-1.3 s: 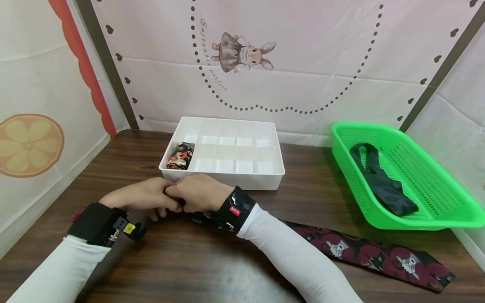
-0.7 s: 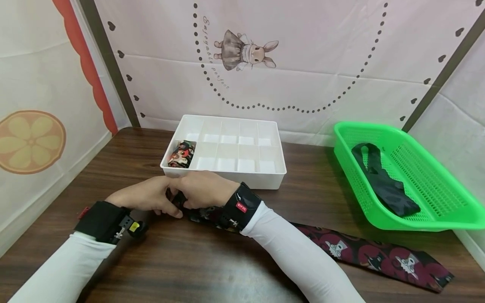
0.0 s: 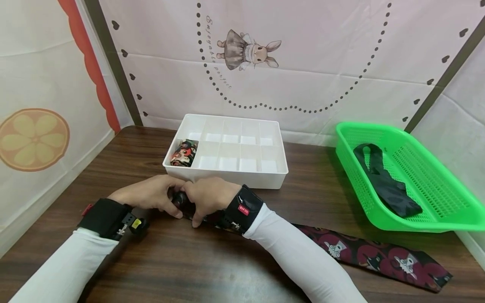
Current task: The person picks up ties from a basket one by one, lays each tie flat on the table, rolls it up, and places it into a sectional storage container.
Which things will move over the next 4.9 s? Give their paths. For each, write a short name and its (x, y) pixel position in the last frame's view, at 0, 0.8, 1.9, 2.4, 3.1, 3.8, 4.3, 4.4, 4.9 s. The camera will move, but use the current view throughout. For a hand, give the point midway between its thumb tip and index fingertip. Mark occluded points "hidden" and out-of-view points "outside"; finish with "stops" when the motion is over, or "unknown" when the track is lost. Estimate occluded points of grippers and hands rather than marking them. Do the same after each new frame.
right hand: (183, 208) (193, 215) (176, 201) (175, 205) (178, 204) stops

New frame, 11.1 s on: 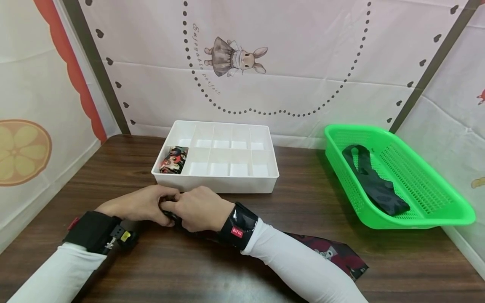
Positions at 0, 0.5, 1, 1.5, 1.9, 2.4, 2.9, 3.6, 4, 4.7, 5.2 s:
maroon and black patterned tie: (303, 240) (302, 239) (301, 239) (300, 238) (300, 237) (298, 237) (297, 236) (297, 235) (301, 234) (301, 234) (179, 217)
left hand: (169, 216) (169, 217) (173, 216) (173, 216) (172, 217) (175, 215) (179, 211) (176, 210) (175, 211) stops

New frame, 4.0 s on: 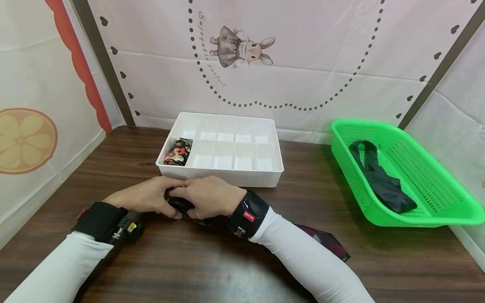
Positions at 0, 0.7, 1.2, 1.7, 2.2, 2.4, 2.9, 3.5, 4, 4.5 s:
maroon and black patterned tie: (305, 230) (304, 230) (183, 209) (181, 208) stops

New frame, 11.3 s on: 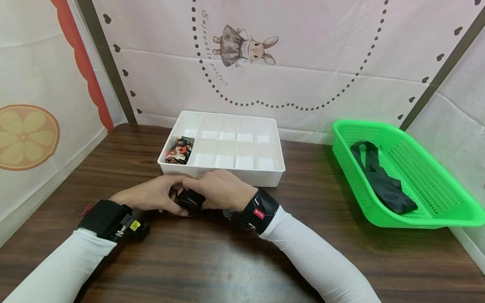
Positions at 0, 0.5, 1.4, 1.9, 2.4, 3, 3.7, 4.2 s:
maroon and black patterned tie: (190, 200) (192, 202) (193, 202) (195, 204) (197, 205) (198, 206) (198, 206) (203, 205)

